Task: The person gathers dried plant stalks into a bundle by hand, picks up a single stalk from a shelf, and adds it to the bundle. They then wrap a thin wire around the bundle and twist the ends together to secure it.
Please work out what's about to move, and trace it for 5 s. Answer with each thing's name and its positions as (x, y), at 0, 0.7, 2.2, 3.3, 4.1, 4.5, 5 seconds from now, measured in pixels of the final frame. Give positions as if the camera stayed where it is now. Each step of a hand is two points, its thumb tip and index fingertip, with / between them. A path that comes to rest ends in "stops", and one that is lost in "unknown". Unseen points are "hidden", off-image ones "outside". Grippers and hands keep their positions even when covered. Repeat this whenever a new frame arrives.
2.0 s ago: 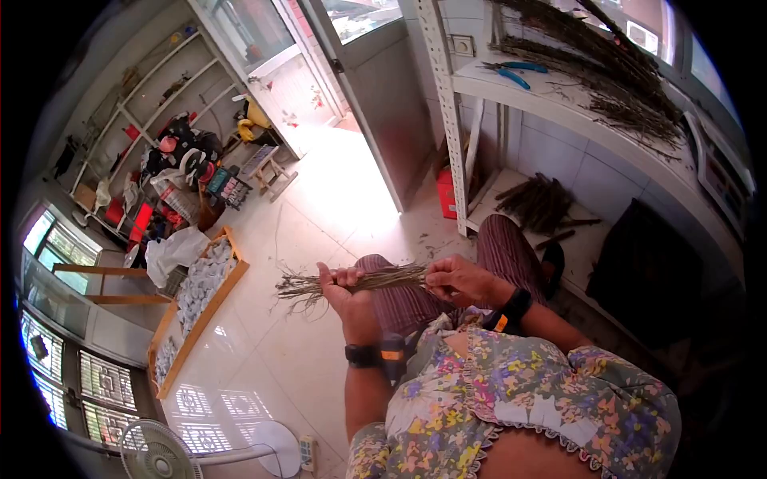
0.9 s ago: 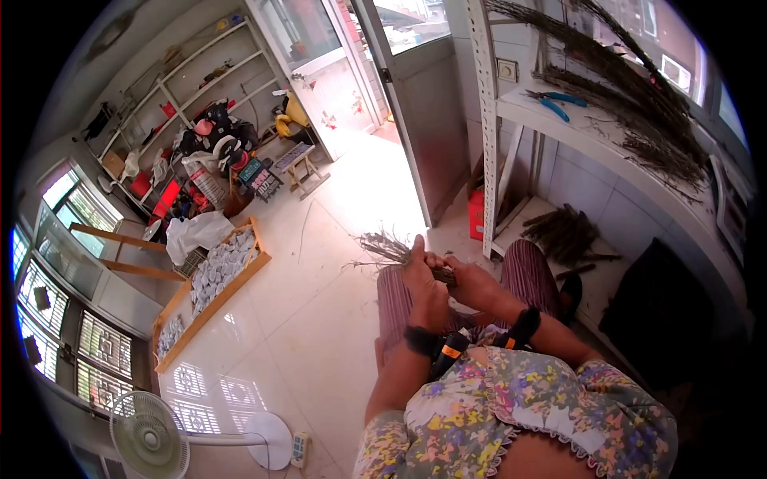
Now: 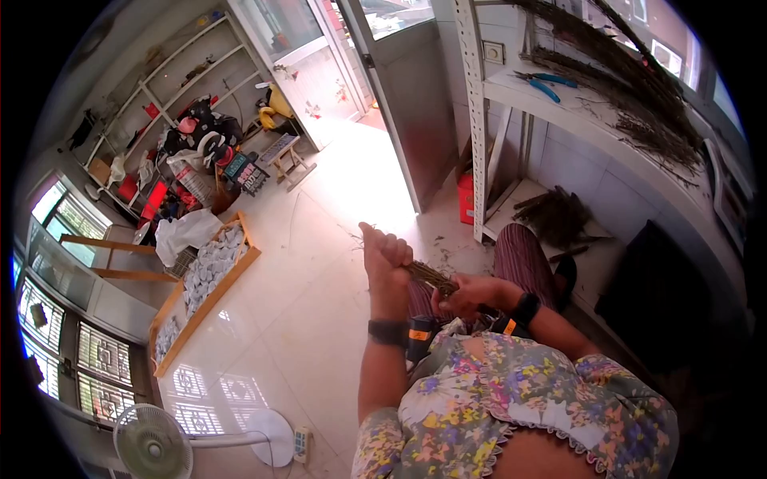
bundle of dried stalks: (410, 266) (434, 260) (502, 229) (463, 235) (435, 234) (415, 231) (426, 241)
left hand: (362, 223)/(380, 249) (389, 220)/(398, 237) (502, 219)/(517, 225) (489, 234)/(496, 239) (448, 226)/(459, 235) (405, 217)/(418, 230) (424, 230)/(436, 240)
right hand: (444, 305)/(445, 309) (445, 302)/(453, 303) (500, 255)/(502, 259) (488, 256)/(494, 246) (466, 277)/(467, 241) (491, 227)/(486, 222) (470, 271)/(469, 263)

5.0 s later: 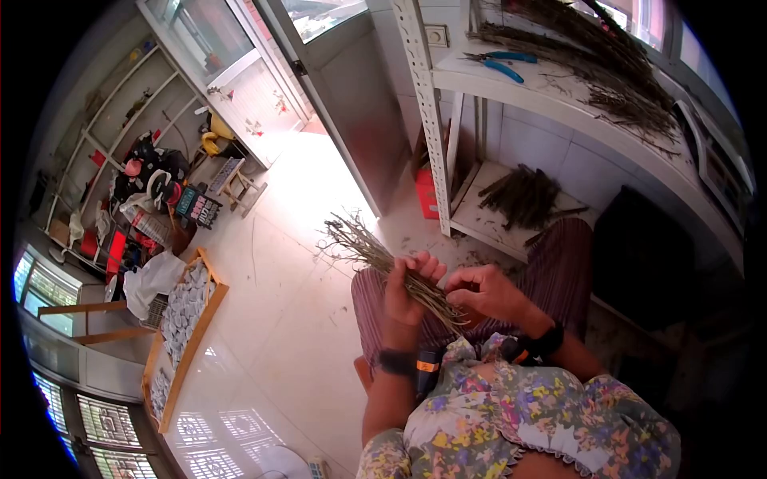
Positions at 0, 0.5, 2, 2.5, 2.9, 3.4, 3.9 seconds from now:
bundle of dried stalks: (397, 272) (398, 269) (416, 275) (418, 277) (411, 278) (415, 282) (430, 287)
left hand: (392, 260)/(408, 268) (406, 263)/(419, 265) (421, 265)/(435, 263) (422, 264)/(437, 258) (414, 260)/(425, 256) (408, 262)/(420, 260) (422, 262)/(438, 263)
right hand: (453, 300)/(450, 290) (451, 294)/(447, 287) (457, 295)/(452, 290) (458, 289)/(452, 284) (465, 280)/(462, 269) (463, 290)/(460, 275) (458, 296)/(454, 283)

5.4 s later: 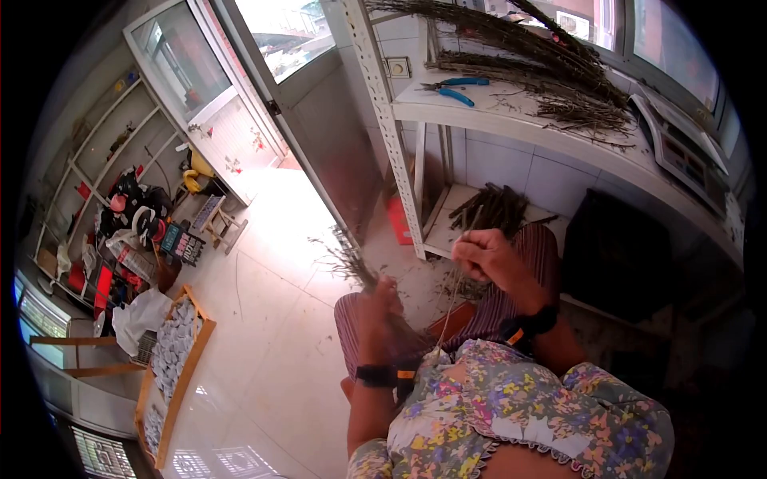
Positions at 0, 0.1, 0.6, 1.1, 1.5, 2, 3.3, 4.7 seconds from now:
bundle of dried stalks: (372, 287) (390, 289) (421, 289) (387, 296) (342, 297) (358, 288) (421, 298) (465, 245)
left hand: (383, 276)/(390, 286) (401, 275)/(407, 286) (415, 284)/(439, 297) (387, 274)/(393, 293) (327, 286)/(343, 293) (355, 268)/(370, 279) (435, 334)/(427, 330) (458, 297)/(452, 298)
right hand: (459, 246)/(458, 257) (439, 252)/(441, 264) (418, 234)/(429, 245) (426, 229)/(422, 227) (420, 252)/(407, 245) (426, 253)/(406, 251) (452, 256)/(418, 205) (460, 226)/(464, 248)

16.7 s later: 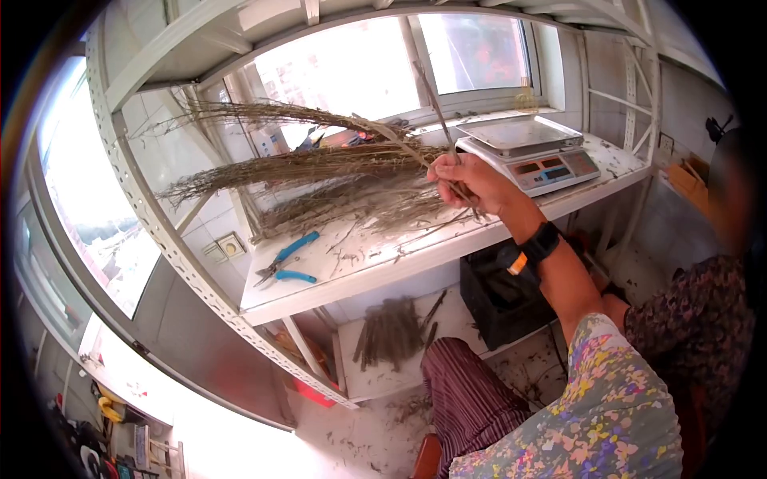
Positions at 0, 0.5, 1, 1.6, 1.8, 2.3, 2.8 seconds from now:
bundle of dried stalks: hidden (316, 478) outside outside outside outside outside
single dark stalk: hidden (351, 408) (363, 455) outside outside (376, 477) outside

